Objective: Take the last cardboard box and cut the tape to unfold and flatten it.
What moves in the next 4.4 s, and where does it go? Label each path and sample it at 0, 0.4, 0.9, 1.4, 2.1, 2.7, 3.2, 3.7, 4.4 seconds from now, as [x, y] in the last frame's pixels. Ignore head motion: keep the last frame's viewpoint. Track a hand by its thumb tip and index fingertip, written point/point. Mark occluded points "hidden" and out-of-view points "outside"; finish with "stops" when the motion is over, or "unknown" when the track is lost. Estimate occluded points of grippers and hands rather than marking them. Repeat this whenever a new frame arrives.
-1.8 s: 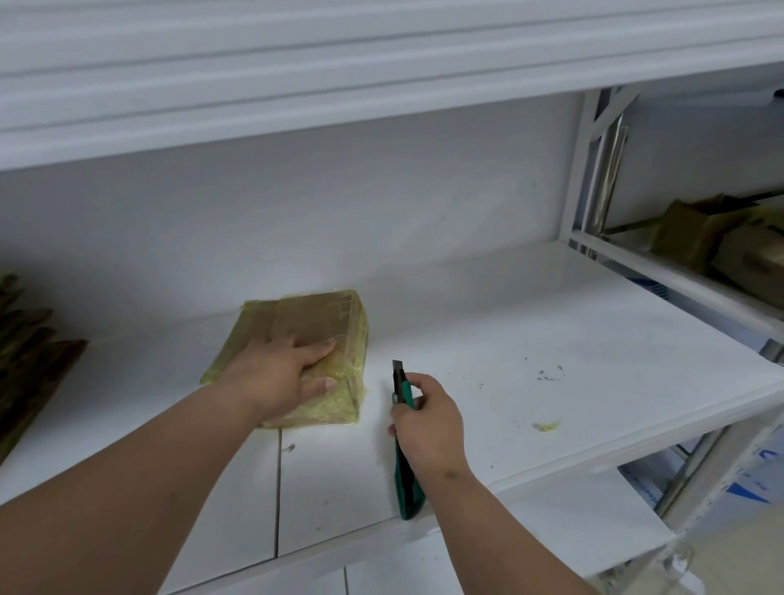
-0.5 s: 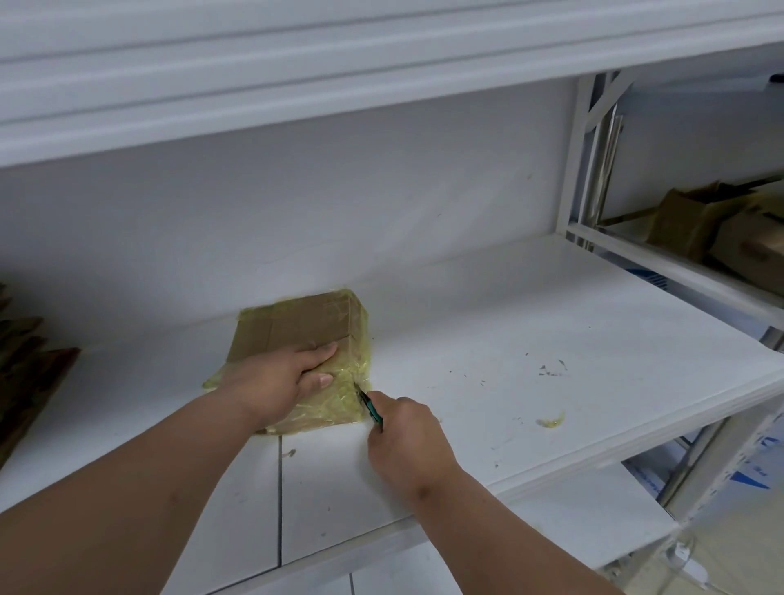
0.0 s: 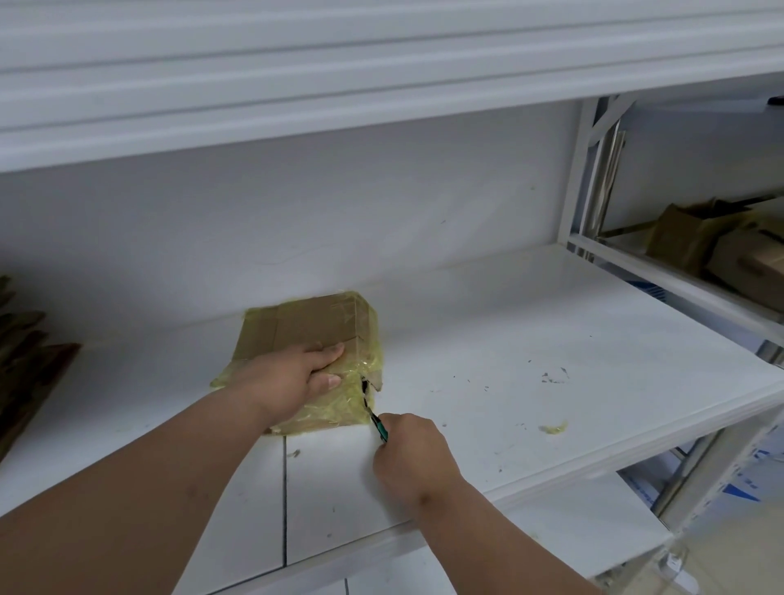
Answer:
taped cardboard box: [309, 356] [307, 356] [306, 354] [307, 355] [307, 355] [289, 347] [285, 346] [285, 349] [274, 348]
green utility knife: [380, 427] [388, 423] [383, 421] [378, 427] [439, 445] [475, 424] [448, 407] stops
left hand: [340, 371]/[346, 340] [338, 370]/[344, 338] [338, 369]/[344, 337] [339, 370]/[345, 337] [322, 377]/[336, 343] [258, 396]/[282, 356] [264, 417]/[261, 372] [249, 356]/[232, 379] [241, 352]/[168, 314]
right hand: [401, 448]/[392, 450] [407, 446]/[404, 445] [400, 441]/[393, 440] [399, 447]/[393, 449] [425, 415]/[415, 419] [404, 394]/[396, 364] [364, 381]/[343, 375] [304, 366]/[356, 323] [332, 331]/[331, 303]

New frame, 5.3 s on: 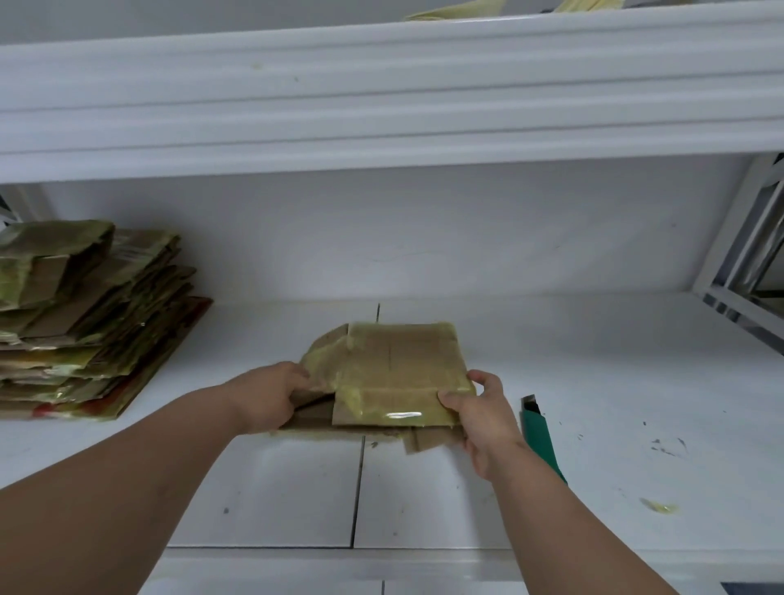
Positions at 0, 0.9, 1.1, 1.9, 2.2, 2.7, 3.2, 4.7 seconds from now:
taped cardboard box: [382, 380] [378, 412] [379, 413] [378, 416] [375, 413] [376, 415] [366, 438] outside
left hand: [296, 401]/[322, 396] [357, 423]/[355, 421] [369, 438]/[355, 382] [367, 433]/[355, 366] [378, 429]/[356, 384] [364, 455]/[352, 393] [328, 458]/[339, 416] outside
right hand: [437, 396]/[460, 373] [400, 443]/[415, 406] [379, 425]/[407, 392] [396, 401]/[411, 371] [368, 421]/[388, 386] [402, 415]/[405, 386] [446, 421]/[461, 413] [40, 324]/[89, 267]

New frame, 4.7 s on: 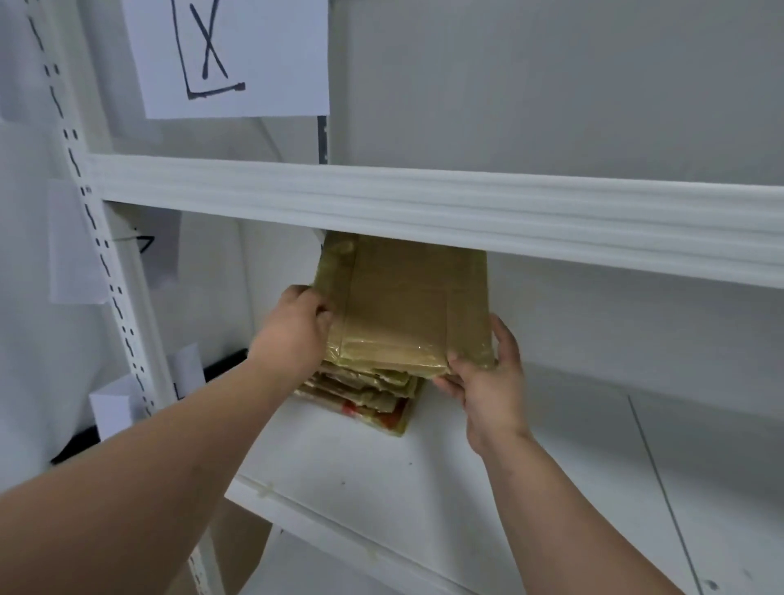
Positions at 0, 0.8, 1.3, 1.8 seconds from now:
taped cardboard box: [402, 302] [363, 297] [358, 305] [355, 284]
left hand: [327, 310]/[333, 306] [333, 307]/[328, 305] [348, 333]/[340, 312] [369, 312]/[369, 283]
right hand: [447, 352]/[486, 312] [385, 322]/[399, 311] [356, 344]/[385, 326] [408, 356]/[418, 328]

